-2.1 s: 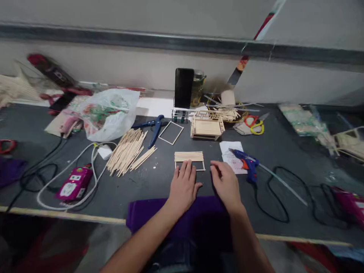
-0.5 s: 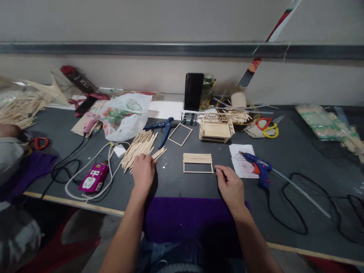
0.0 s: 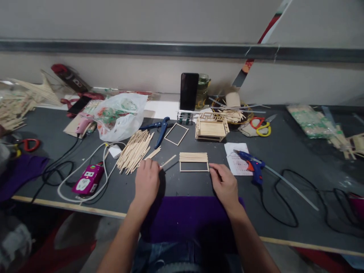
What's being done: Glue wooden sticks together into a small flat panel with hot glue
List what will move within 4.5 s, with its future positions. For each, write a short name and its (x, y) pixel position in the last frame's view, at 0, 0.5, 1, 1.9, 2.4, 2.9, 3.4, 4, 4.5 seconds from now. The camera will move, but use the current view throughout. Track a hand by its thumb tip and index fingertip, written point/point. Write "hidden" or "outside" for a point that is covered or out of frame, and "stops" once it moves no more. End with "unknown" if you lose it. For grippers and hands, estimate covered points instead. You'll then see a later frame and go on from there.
thin wooden stick: (168, 162) (197, 174) (194, 166) (193, 165) (193, 164) stops
left hand: (159, 167)/(158, 170) (189, 177)/(189, 177) (208, 186)/(203, 166) (207, 183)/(201, 167) (205, 184)/(203, 188) (200, 181)/(202, 172) (203, 182)/(200, 168) stops
right hand: (213, 170)/(208, 165) (208, 172)/(202, 172) (209, 166)/(205, 165) (213, 167)/(207, 165) (204, 166)/(202, 168) (204, 165)/(204, 167) (203, 164)/(204, 167) (214, 169)/(210, 167) (213, 170)/(208, 165)

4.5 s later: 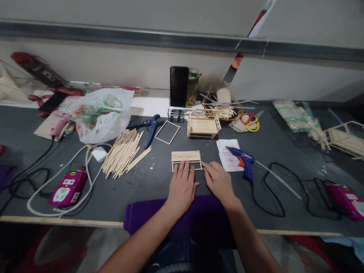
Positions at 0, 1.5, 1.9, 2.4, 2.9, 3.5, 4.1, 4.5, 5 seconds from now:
blue hot glue gun: (246, 159) (246, 159) (246, 159) (246, 159) (246, 159) (246, 159) (250, 157) (253, 158) (229, 163)
right hand: (206, 168)/(201, 164) (205, 167)/(200, 162) (205, 167)/(200, 162) (206, 167)/(202, 162) (241, 168)/(239, 163) (243, 166)/(250, 166) (246, 165)/(249, 162) (243, 166)/(253, 161) (224, 173)/(226, 165)

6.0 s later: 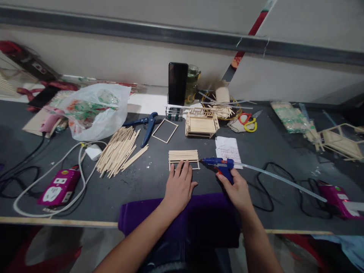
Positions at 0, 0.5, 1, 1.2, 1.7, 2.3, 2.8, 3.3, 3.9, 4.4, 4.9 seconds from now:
blue hot glue gun: (222, 164) (222, 164) (222, 164) (222, 164) (223, 165) (215, 157) (187, 157) stops
right hand: (219, 173)/(220, 166) (220, 173)/(221, 164) (220, 173)/(220, 164) (220, 173)/(221, 164) (220, 173)/(221, 165) (212, 167)/(211, 159) (192, 166)/(190, 158) stops

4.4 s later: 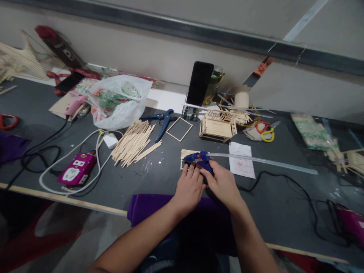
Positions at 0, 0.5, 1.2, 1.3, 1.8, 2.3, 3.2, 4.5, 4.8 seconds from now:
blue hot glue gun: (200, 158) (201, 158) (215, 156) (224, 156) (260, 163) (255, 163) (252, 166) stops
right hand: (204, 168)/(202, 160) (204, 168)/(202, 160) (213, 165)/(212, 157) (220, 165)/(219, 160) (254, 169)/(251, 172) (257, 170)/(251, 171) (237, 172)/(233, 166) (209, 174)/(208, 163) (212, 174)/(208, 171)

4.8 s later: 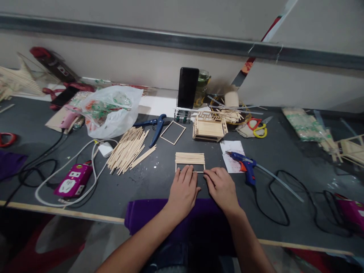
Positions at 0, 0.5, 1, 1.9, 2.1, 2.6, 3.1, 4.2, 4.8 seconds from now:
left hand: (198, 185)/(198, 172) (173, 176)/(172, 167) (174, 175)/(175, 172) (174, 173)/(174, 159) (174, 174)/(175, 160) (175, 174)/(175, 161) (176, 173)/(174, 163) (168, 172)/(171, 168) (177, 172)/(180, 167)
right hand: (207, 175)/(203, 172) (214, 172)/(210, 170) (209, 173)/(206, 173) (208, 175)/(202, 166) (208, 175)/(202, 166) (207, 174)/(204, 164) (214, 171)/(209, 168) (218, 166)/(214, 167) (244, 161)/(241, 163)

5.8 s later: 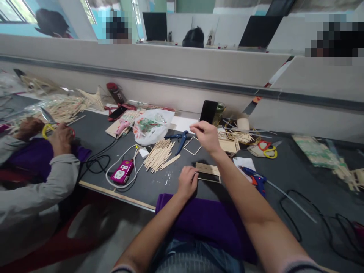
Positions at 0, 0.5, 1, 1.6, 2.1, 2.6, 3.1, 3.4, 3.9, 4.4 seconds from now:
thin wooden stick: hidden hidden (172, 160) (174, 161) (229, 187) (216, 188) (208, 174) stops
left hand: (197, 173)/(200, 172) (187, 169)/(189, 168) (172, 163)/(170, 164) (173, 165)/(173, 166) (220, 188)/(220, 187) (213, 187)/(212, 187) (221, 198)/(216, 178) stops
right hand: (191, 128)/(188, 129) (179, 124)/(177, 127) (217, 178)/(215, 182) (225, 184)/(222, 184) unknown

